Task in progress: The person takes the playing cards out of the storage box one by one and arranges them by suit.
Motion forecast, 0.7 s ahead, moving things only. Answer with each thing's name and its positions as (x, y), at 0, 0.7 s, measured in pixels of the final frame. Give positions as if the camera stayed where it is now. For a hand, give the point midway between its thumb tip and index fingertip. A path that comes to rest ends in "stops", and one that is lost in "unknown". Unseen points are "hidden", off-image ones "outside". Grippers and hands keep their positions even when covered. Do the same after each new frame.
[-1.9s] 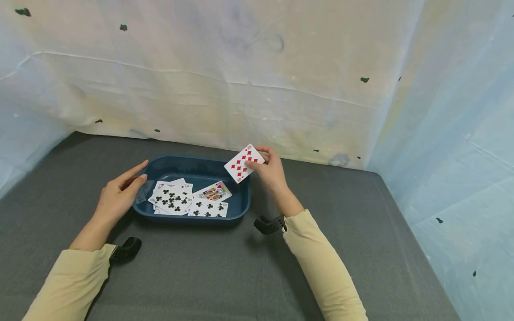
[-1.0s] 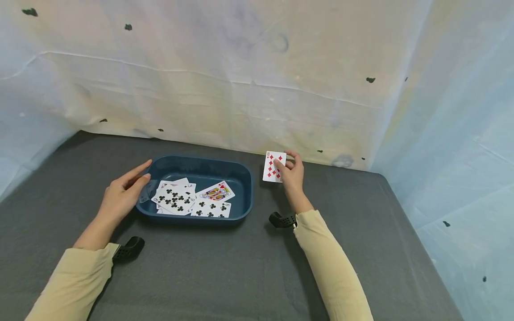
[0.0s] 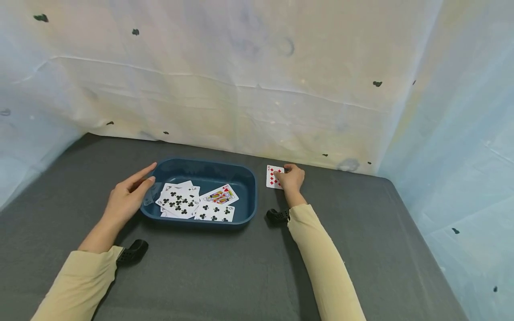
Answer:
right hand: (276, 169) (264, 158)

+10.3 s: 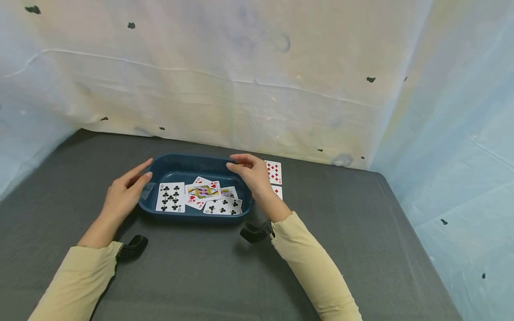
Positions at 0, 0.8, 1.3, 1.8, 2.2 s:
four of diamonds card: (200, 193) (200, 193) (201, 191) (199, 190) (203, 176)
right hand: (226, 161) (195, 182) (197, 194) (192, 194) (198, 172)

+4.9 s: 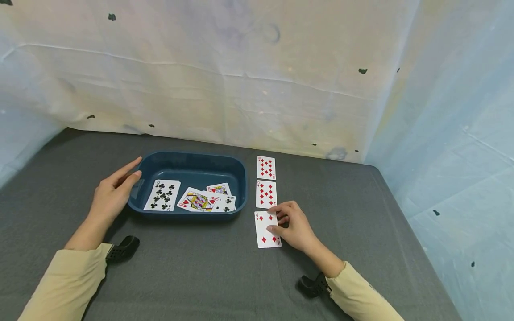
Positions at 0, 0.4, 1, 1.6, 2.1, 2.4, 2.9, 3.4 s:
right hand: (266, 222) (267, 224) (261, 211) (213, 176) (189, 180) (185, 192) (191, 199) (192, 182)

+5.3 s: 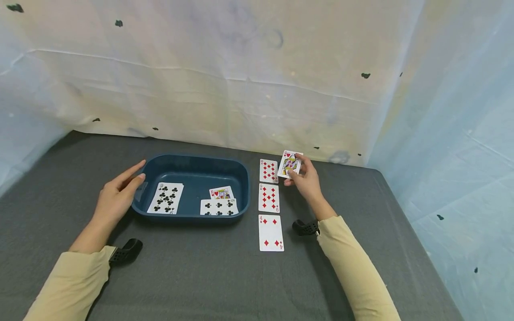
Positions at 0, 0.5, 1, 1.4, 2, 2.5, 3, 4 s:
right hand: (289, 162) (290, 169) (290, 172) (288, 173) (282, 163) (256, 159) (228, 165) (209, 200)

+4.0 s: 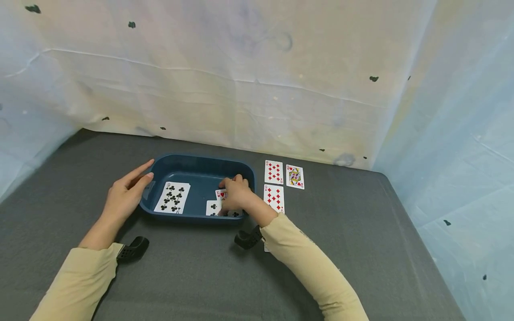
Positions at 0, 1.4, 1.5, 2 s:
king of hearts card: (226, 196) (217, 187) (220, 182) (247, 182)
six of clubs card: (223, 209) (191, 208) stops
right hand: (215, 200) (216, 177) (218, 173) (245, 172)

